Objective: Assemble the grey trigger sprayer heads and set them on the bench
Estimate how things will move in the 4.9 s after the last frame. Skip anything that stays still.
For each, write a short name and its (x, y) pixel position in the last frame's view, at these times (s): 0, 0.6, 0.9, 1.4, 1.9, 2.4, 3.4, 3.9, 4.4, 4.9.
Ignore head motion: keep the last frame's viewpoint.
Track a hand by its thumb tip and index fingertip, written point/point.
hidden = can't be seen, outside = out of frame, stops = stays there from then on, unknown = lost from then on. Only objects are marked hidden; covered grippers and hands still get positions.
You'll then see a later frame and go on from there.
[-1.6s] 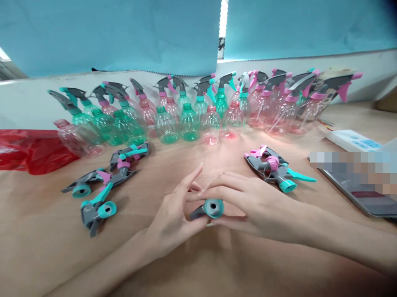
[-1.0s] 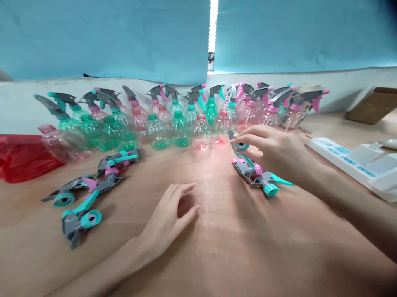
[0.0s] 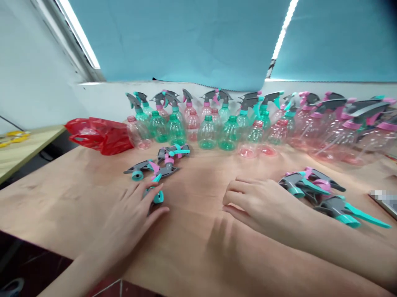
grey trigger sprayer head with teal collar: (155, 196) (183, 197) (229, 191) (237, 181) (231, 178) (233, 178) (230, 174) (229, 173) (226, 178) (227, 178)
small white gasket disc: hidden hidden hidden hidden hidden hidden hidden (227, 186) (234, 166) (228, 185)
left hand: (163, 205)/(162, 190) (191, 206)/(195, 190) (235, 212)/(233, 194) (233, 199)/(237, 191) (229, 197)/(234, 192) (228, 201)/(235, 188) (224, 192)/(229, 178) (223, 191)/(229, 178) (224, 193)/(228, 180) (228, 193)/(228, 181)
right hand: (228, 206)/(232, 213) (208, 202)/(209, 207) (239, 199)/(243, 207) (245, 193)/(249, 205) (241, 195)/(243, 204) (239, 206)/(238, 202) (238, 197)/(238, 199) (234, 191)/(230, 193) (241, 173)/(240, 179) (239, 188)/(242, 197)

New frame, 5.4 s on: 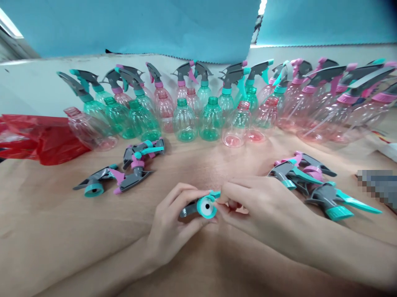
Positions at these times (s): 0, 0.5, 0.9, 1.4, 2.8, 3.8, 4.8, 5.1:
grey trigger sprayer head with teal collar: (202, 206) (201, 206) (202, 207) (201, 206) (223, 209) (314, 175) (284, 172) (284, 172)
small white gasket disc: (207, 206) (206, 205) (205, 206) hidden (216, 205) hidden hidden hidden
left hand: (214, 215)/(212, 196) (215, 215)/(211, 196) (213, 215)/(211, 198) (209, 210)/(208, 199) (224, 214)/(221, 196) (311, 188)/(304, 167) (119, 177)/(120, 171) (138, 168)/(127, 161)
right hand: (228, 200)/(233, 212) (225, 206)/(221, 216) (219, 214)/(215, 217) (214, 207)/(212, 211) (293, 201)/(278, 199) (359, 143)/(335, 133) (240, 179)/(231, 179) (257, 177)/(236, 176)

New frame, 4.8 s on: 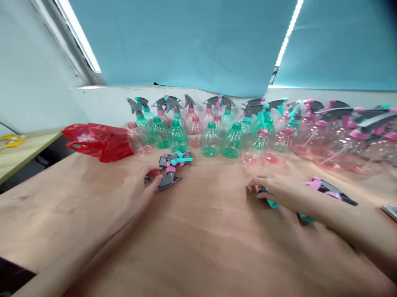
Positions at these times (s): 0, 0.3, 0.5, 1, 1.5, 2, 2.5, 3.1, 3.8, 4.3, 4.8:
grey trigger sprayer head with teal collar: (177, 159) (177, 159) (180, 160) (196, 171) (250, 204) (247, 210) (247, 216) (248, 216) (251, 219) (254, 222) (248, 216)
left hand: (163, 175)/(162, 171) (176, 170)/(166, 164) (182, 167)/(177, 157) (192, 172)/(193, 167) (242, 193)/(251, 199) (250, 213)/(247, 197) (256, 219)/(251, 201) (261, 219)/(254, 203) (265, 222)/(256, 209) (271, 224)/(259, 217) (259, 222)/(256, 205)
right hand: (261, 192)/(252, 191) (278, 192)/(257, 188) (246, 199)/(233, 191) (226, 195)/(222, 163) (266, 213)/(251, 194) (262, 211)/(256, 196) (268, 215)/(259, 216) (268, 219)/(272, 225) (269, 222)/(264, 218) (277, 231)/(275, 227) (273, 216)/(273, 222)

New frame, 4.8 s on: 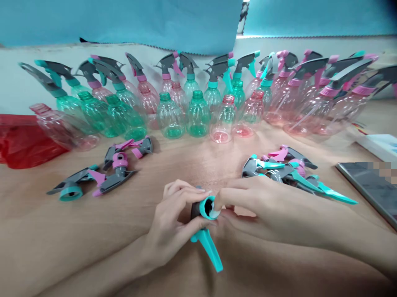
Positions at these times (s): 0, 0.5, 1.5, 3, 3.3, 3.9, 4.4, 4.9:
grey trigger sprayer head with teal collar: (203, 214) (204, 215) (204, 218) (203, 219) (205, 217) (269, 167) (259, 178) (263, 213)
left hand: (215, 220)/(211, 201) (216, 223)/(211, 203) (216, 223)/(212, 202) (216, 223)/(212, 204) (217, 224)/(215, 203) (272, 171)/(275, 153) (291, 164)/(287, 154) (240, 149)/(234, 145)
right hand: (228, 213)/(228, 221) (228, 208)/(233, 221) (231, 210)/(227, 220) (218, 212)/(222, 218) (227, 214)/(232, 219) (361, 142)/(331, 141) (307, 153)/(292, 145) (275, 170)/(270, 162)

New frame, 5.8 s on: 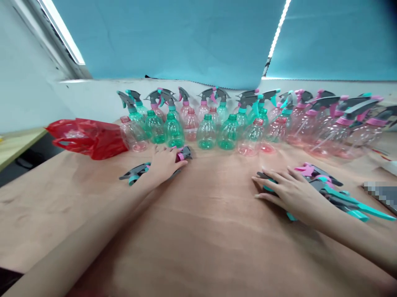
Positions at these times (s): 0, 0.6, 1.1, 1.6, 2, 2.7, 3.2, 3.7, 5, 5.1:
grey trigger sprayer head with pink collar: (182, 154) (234, 178) (256, 193) (242, 191) (248, 196) (249, 189) (240, 185) (239, 183) (242, 190) (243, 189)
left hand: (186, 161)/(182, 153) (236, 185)/(239, 168) (266, 202)/(246, 190) (244, 190)/(237, 184) (263, 221)/(270, 208) (242, 195)/(241, 186) (239, 194)/(238, 184) (239, 192)/(238, 183) (244, 197)/(244, 191) (243, 195)/(244, 190)
right hand: (262, 196)/(255, 182) (256, 183)/(250, 175) (255, 184)/(252, 183) (251, 194)/(245, 181) (252, 202)/(240, 195) (261, 190)/(245, 189) (255, 190)/(259, 204) (251, 186)/(242, 193) (258, 200)/(254, 202) (257, 201)/(255, 201)

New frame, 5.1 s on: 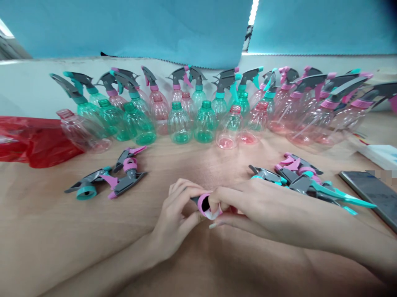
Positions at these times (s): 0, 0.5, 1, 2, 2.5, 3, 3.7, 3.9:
right hand: (221, 222)/(220, 220) (224, 208)/(223, 215) (220, 199)/(212, 203) (219, 202)/(215, 205) (224, 205)/(223, 214) (214, 211)/(215, 213) (219, 206)/(219, 211) (230, 190)/(226, 194)

